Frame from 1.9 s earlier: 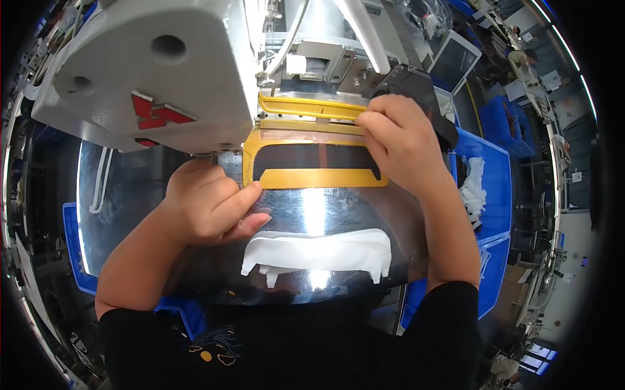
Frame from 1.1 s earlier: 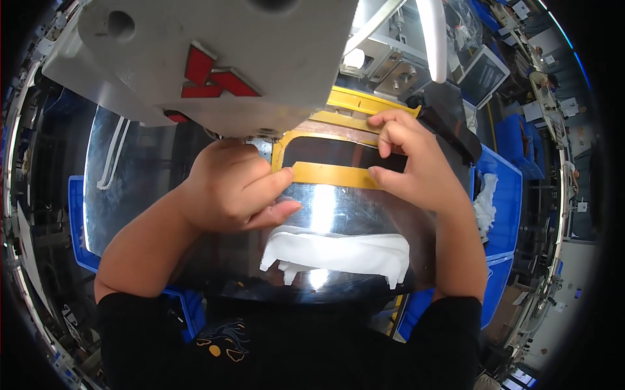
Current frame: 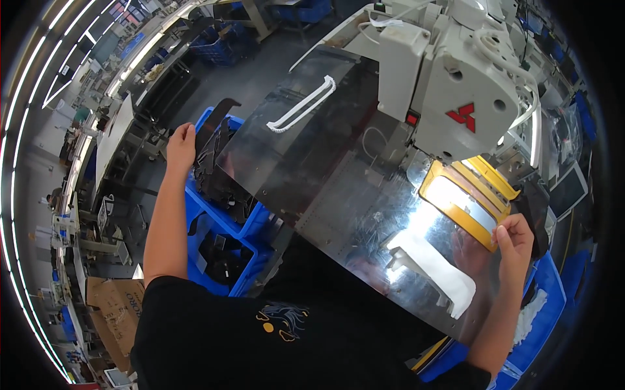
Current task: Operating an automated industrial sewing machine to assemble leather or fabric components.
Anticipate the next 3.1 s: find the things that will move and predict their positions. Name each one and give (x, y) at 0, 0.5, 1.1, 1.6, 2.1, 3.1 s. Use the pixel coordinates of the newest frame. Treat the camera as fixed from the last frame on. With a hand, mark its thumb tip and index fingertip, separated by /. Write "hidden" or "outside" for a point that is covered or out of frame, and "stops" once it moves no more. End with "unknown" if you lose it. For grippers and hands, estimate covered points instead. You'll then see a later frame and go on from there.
white notched loop strip: (304, 104) (305, 107) (315, 112) (458, 232) (468, 205) (468, 206)
left hand: (191, 126)/(189, 127) (271, 133)/(269, 131) (296, 152)/(298, 147) (431, 211)/(436, 205) (414, 189)/(415, 182) (408, 222)/(427, 186)
right hand: (500, 227)/(501, 230) (486, 232)/(487, 232) (481, 236)/(482, 234) (444, 280)/(447, 261) (481, 232)/(485, 240) (483, 235)/(500, 237)

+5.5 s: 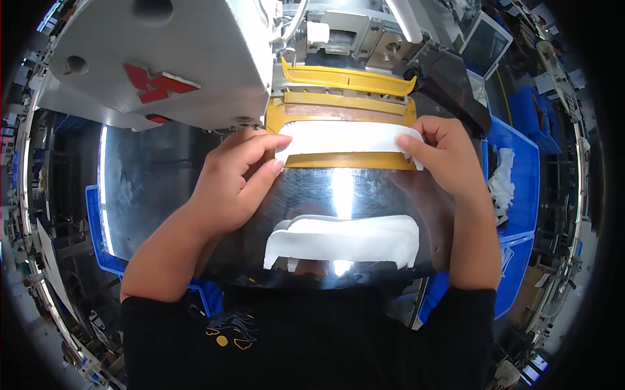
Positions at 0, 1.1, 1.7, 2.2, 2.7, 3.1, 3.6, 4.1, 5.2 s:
black curved fabric piece: hidden hidden (441, 89) (456, 82) (352, 123) (333, 129) (324, 131) (345, 134) (345, 134)
left hand: (274, 163)/(283, 142) (271, 182)/(273, 155) (273, 185)/(266, 162) (313, 159)/(296, 149) (287, 178)/(277, 164) (292, 179)/(293, 154) (291, 184)/(291, 153) (287, 181)/(285, 162) (271, 178)/(270, 157)
right hand: (398, 141)/(404, 150) (399, 151)/(425, 155) (436, 83)/(445, 82) (465, 64)/(468, 69) (356, 116)/(361, 111) (329, 122)/(343, 117) (321, 124)/(340, 118) (386, 132)/(406, 135) (396, 145)/(419, 150)

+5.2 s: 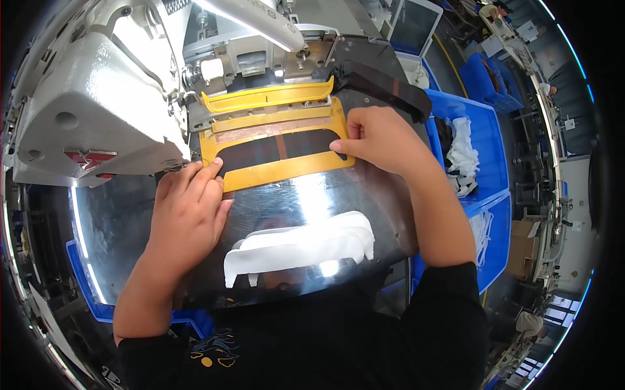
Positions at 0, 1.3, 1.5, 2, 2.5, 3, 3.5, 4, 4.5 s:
yellow hinged sewing template: (276, 139) (276, 139) (274, 139) (271, 152) (228, 160) (221, 161) (238, 158) (259, 145) (255, 123)
left hand: (221, 204)/(216, 184) (225, 204)/(217, 187) (226, 203)/(214, 190) (237, 212)/(227, 191) (244, 218)/(229, 177) (239, 221)/(223, 178) (252, 225)/(239, 181) (247, 225)/(236, 183) (238, 213)/(217, 172)
right hand: (335, 145)/(360, 144) (357, 149)/(352, 145) (356, 115)/(358, 109) (364, 105)/(357, 104) (342, 125)/(336, 122) (297, 185)/(280, 175) (296, 191)/(277, 175) (307, 186)/(296, 163) (310, 168)/(298, 137)

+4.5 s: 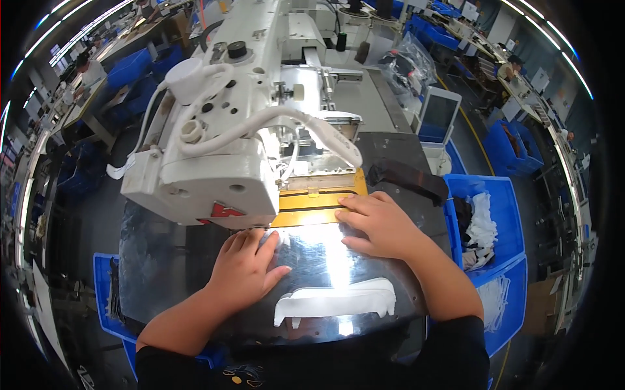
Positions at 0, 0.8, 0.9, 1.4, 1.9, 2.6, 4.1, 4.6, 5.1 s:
yellow hinged sewing template: (309, 203) (305, 207) (305, 208) (294, 212) (271, 213) (239, 218) (225, 220) (233, 233) (255, 231)
left hand: (286, 272)/(273, 237) (277, 261)/(260, 226) (277, 262)/(260, 227) (274, 266)/(258, 230) (267, 266)/(253, 227) (265, 266)/(250, 227) (267, 265)/(242, 223) (274, 275)/(249, 250) (283, 279)/(271, 247)
right hand: (348, 242)/(341, 217) (348, 242)/(341, 220) (347, 243)/(340, 221) (344, 248)/(336, 227) (339, 252)/(332, 231) (340, 252)/(335, 232) (342, 253)/(339, 234) (342, 253)/(340, 235) (344, 251)/(337, 230)

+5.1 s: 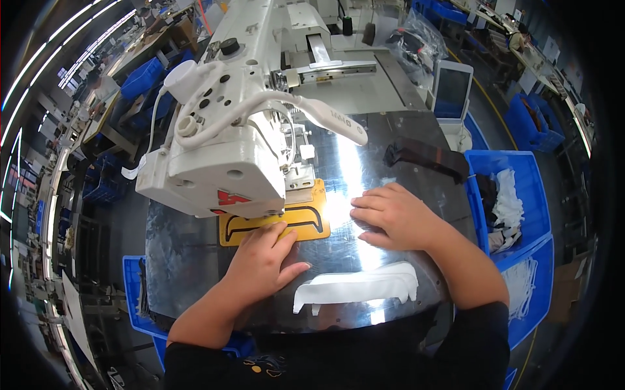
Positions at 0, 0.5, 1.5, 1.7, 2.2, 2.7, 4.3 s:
yellow hinged sewing template: (275, 219) (277, 220) (343, 210) (343, 205) (344, 199) stops
left hand: (304, 266)/(292, 235) (305, 266)/(295, 234) (308, 264)/(303, 238) (305, 261)/(298, 233) (306, 259)/(299, 232) (306, 251)/(288, 217) (233, 271)/(231, 250)
right hand: (365, 235)/(357, 215) (364, 231)/(363, 217) (389, 196)/(383, 189) (386, 184)/(384, 179) (368, 231)/(378, 221) (399, 214)/(400, 211) (522, 222)/(520, 225)

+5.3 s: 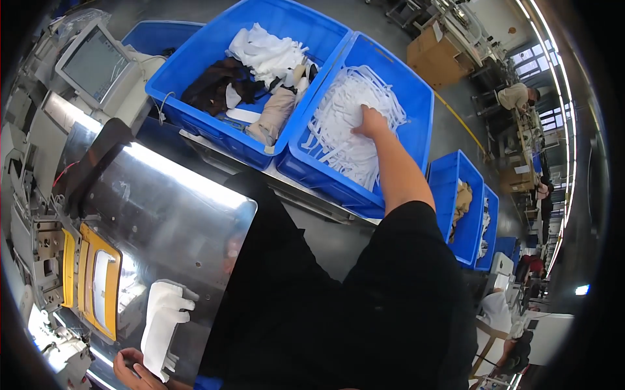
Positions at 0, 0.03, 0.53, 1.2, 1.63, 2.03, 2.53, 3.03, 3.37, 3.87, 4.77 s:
bunch of white strips: (363, 102) (364, 102) (366, 100) (403, 92) (430, 75) (443, 55) (455, 48) (428, 70) (446, 64) (453, 4) hidden
left hand: (136, 361)/(126, 350) (135, 360)/(124, 350) (127, 354)/(121, 348) (129, 350)/(121, 344) (134, 352)/(116, 341) (136, 352)/(116, 339) (131, 350)/(115, 339) (130, 349)/(114, 338) (131, 350)/(115, 339) (131, 350)/(114, 338) outside/(136, 389)
right hand: (354, 132)/(364, 111) (355, 131)/(364, 109) (370, 112)/(372, 109) (412, 89)/(411, 82) (436, 76)/(440, 64) (460, 59)/(466, 49) (476, 51)/(481, 43) (441, 61)/(442, 54) (462, 57)/(464, 49) (499, 4)/outside unknown

